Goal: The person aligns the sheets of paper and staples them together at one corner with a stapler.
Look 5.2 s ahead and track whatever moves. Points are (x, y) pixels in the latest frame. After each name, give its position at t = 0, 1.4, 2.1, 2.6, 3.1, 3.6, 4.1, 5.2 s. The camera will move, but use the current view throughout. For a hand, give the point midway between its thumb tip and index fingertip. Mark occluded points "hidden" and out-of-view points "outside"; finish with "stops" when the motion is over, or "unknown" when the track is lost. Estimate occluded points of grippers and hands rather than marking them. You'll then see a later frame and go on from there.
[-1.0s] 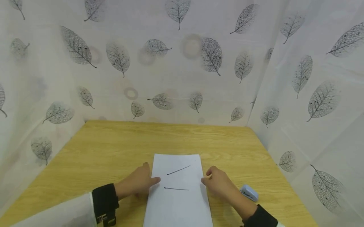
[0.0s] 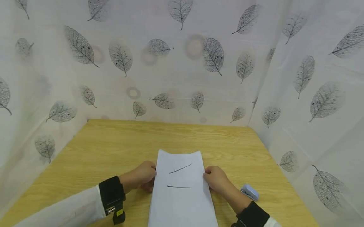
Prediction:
stack of white paper sheets: (181, 187) (184, 141) (183, 144) (184, 147) (184, 140) (183, 144) (183, 148) (176, 188)
left hand: (157, 175) (155, 130) (160, 142) (161, 145) (159, 142) (159, 147) (160, 153) (153, 179)
right hand: (205, 174) (214, 138) (205, 147) (207, 149) (207, 147) (204, 150) (203, 155) (198, 184)

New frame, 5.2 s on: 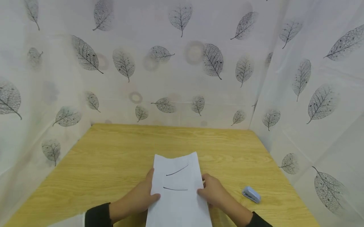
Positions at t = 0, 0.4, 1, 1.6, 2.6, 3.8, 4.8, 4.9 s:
small light blue stapler: (252, 195) (252, 195) (252, 195) (252, 195) (245, 190) (198, 162) stops
left hand: (156, 181) (161, 171) (187, 155) (189, 158) (189, 159) (192, 162) (190, 163) (189, 163)
right hand: (199, 186) (200, 190) (200, 189) (201, 190) (244, 186) (199, 161) (195, 161) (195, 161)

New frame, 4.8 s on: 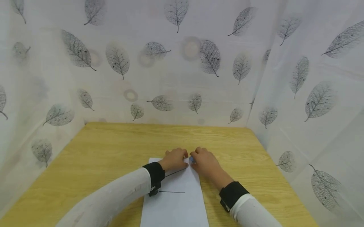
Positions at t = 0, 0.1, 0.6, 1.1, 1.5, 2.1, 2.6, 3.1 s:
left hand: (187, 162) (186, 162) (164, 182) (154, 197) stops
right hand: (192, 160) (192, 160) (192, 161) (192, 161) (188, 155) (179, 149) unknown

